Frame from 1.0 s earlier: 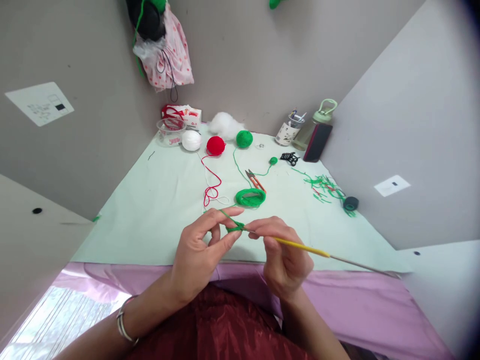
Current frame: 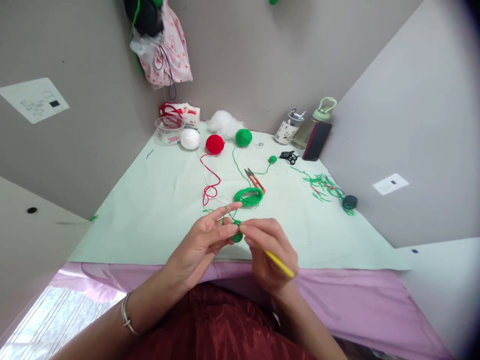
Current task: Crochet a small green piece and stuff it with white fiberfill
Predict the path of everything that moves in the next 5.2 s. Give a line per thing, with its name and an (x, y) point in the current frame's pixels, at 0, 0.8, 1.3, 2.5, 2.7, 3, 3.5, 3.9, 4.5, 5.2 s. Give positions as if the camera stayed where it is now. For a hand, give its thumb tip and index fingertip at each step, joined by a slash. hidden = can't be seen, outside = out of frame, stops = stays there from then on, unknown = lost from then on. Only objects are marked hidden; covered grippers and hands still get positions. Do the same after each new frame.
yellow-handled crochet hook: (279, 263) (275, 258) (288, 217) (301, 231) (286, 233) (290, 220) (289, 227) (284, 218) (288, 226) (306, 225)
left hand: (241, 223)/(241, 203) (244, 223)/(245, 206) (240, 225)/(243, 209) (239, 221)/(242, 202) (247, 229)/(247, 203) (242, 229)/(249, 205) (245, 228)/(248, 205) (248, 230)/(245, 199) (253, 233)/(246, 201) (245, 227)/(243, 207)
right hand: (252, 237)/(241, 230) (253, 232)/(243, 226) (267, 216)/(256, 219) (270, 226)/(258, 223) (257, 226)/(246, 224) (272, 219)/(261, 222) (260, 222)/(251, 222) (265, 218)/(256, 222) (260, 224)/(250, 225) (279, 221)/(267, 222)

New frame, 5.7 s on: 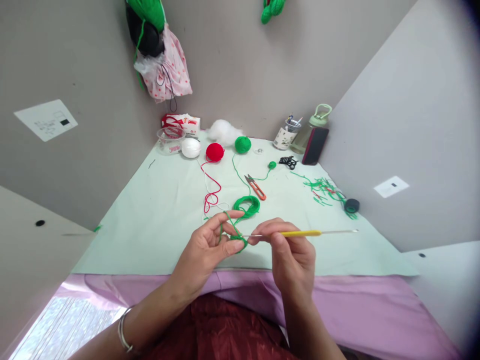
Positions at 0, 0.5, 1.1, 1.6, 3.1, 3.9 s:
yellow-handled crochet hook: (299, 234) (287, 225) (290, 221) (295, 215) (288, 227) (289, 232)
small green crochet piece: (239, 243) (242, 257) (263, 236) (279, 235) (245, 232) (244, 232)
left hand: (248, 239)/(243, 214) (251, 255)/(242, 204) (234, 226)/(232, 209) (198, 204)/(203, 187) (252, 234)/(242, 199) (250, 230)/(247, 205)
right hand: (273, 232)/(261, 235) (270, 231)/(261, 244) (278, 219)/(268, 224) (286, 213)/(278, 221) (267, 222)/(260, 224) (264, 223)/(255, 224)

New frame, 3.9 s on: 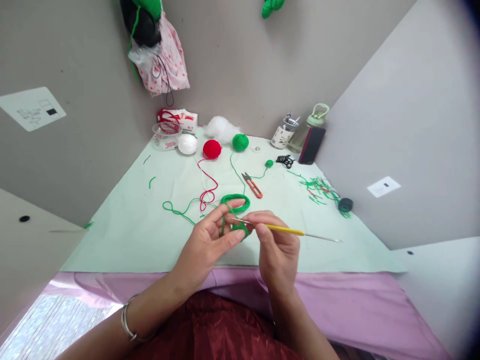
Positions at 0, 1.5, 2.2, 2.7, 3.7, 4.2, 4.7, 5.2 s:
yellow-handled crochet hook: (285, 230) (296, 229) (291, 225) (287, 218) stops
left hand: (246, 228)/(243, 202) (239, 226)/(239, 202) (243, 224)/(244, 206) (239, 227)/(243, 209) stops
right hand: (260, 221)/(252, 221) (269, 224)/(260, 227) (263, 223)/(254, 223) (271, 215)/(259, 221) stops

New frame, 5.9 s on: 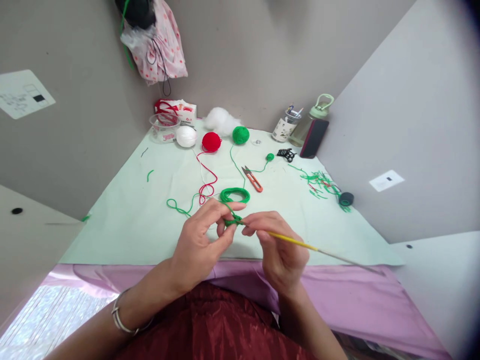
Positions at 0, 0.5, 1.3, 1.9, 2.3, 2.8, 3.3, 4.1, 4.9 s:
yellow-handled crochet hook: (294, 241) (260, 272) (290, 214) (292, 221) (296, 217) (258, 270) (284, 239) (286, 226) (286, 218)
small green crochet piece: (233, 221) (241, 224) (238, 235) (241, 227) (237, 227) (240, 223) (240, 226) (237, 226) (240, 230)
left hand: (232, 224)/(245, 211) (245, 222)/(245, 202) (244, 234)/(252, 208) (244, 223)/(248, 204) (239, 226)/(244, 204) (245, 228)/(244, 201) (244, 221)/(243, 197) (243, 222)/(243, 197) (244, 229)/(245, 204)
right hand: (258, 229)/(247, 230) (245, 234)/(235, 229) (273, 214)/(263, 219) (268, 216)/(259, 217) (273, 217)/(258, 220) (244, 235)/(233, 229) (248, 224)/(240, 218) (258, 220)/(249, 219) (264, 216)/(255, 219)

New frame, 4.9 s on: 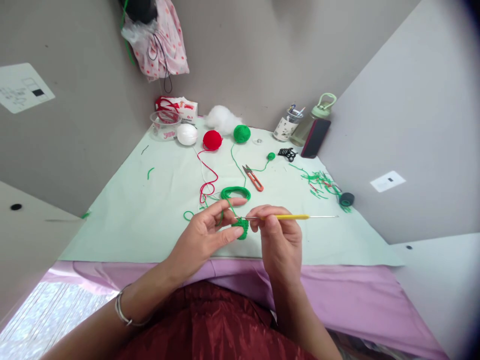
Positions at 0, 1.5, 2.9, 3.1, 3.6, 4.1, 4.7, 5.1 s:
small green crochet piece: (241, 229) (238, 227) (239, 228) (238, 222) (233, 223) (235, 223) (240, 224) (238, 226)
left hand: (245, 228)/(246, 202) (240, 222)/(242, 197) (238, 221)/(246, 201) (242, 225)/(245, 201) (242, 222)/(243, 199) (243, 222)/(236, 188) (244, 223)/(230, 184) (243, 222)/(237, 189)
right hand: (266, 215)/(257, 218) (276, 213)/(260, 218) (261, 216)/(251, 216) (261, 217)/(251, 217) (273, 216)/(259, 216) (275, 216)/(258, 216) (275, 212)/(260, 215) (278, 211)/(263, 217)

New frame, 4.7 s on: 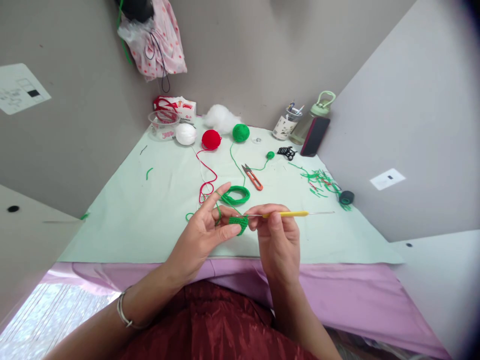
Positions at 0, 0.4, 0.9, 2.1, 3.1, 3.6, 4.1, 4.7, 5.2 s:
yellow-handled crochet hook: (288, 214) (291, 212) (297, 235) (284, 209) (294, 242) (290, 224) (293, 218) (292, 214) (258, 267)
left hand: (243, 223)/(229, 183) (241, 222)/(235, 189) (239, 221)/(234, 192) (239, 219)/(246, 201) (239, 224)/(237, 196) (243, 226)/(243, 196) (239, 216)/(243, 201) stops
right hand: (273, 211)/(258, 214) (277, 210)/(262, 216) (264, 226)/(248, 226) (275, 208)/(264, 215) (257, 232)/(245, 225) (268, 220)/(256, 219) (267, 216)/(255, 216) (273, 213)/(258, 218) (246, 235)/(234, 229)

